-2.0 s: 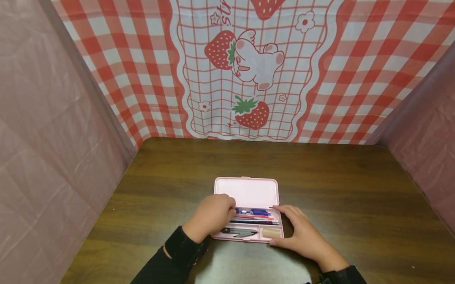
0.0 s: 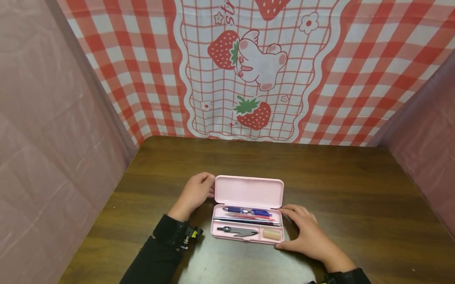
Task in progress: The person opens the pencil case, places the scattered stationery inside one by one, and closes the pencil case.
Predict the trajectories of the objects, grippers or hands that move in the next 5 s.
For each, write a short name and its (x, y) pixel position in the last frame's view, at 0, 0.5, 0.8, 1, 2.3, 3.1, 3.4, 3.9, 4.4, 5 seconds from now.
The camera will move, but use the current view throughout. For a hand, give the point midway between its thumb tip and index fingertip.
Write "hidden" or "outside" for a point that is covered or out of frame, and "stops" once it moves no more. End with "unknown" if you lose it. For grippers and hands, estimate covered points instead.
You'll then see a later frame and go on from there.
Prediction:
pink pencil case: (248, 215) (248, 218) (248, 221) (249, 222) (249, 224) (248, 223) (249, 224) (248, 224) (248, 221) (249, 206)
left hand: (220, 178) (224, 185) (227, 198) (231, 211) (258, 232) (259, 232) (250, 234) (221, 212) (220, 214) (223, 200)

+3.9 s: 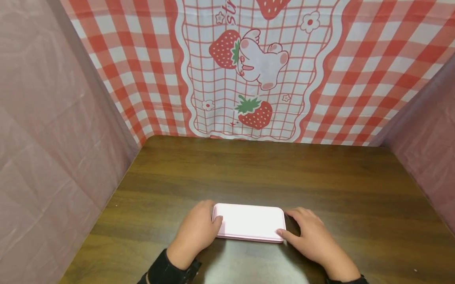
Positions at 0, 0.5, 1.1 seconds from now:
pink pencil case: (249, 222) (249, 220) (249, 205)
left hand: (222, 210) (221, 213) (224, 199)
right hand: (283, 220) (282, 220) (282, 206)

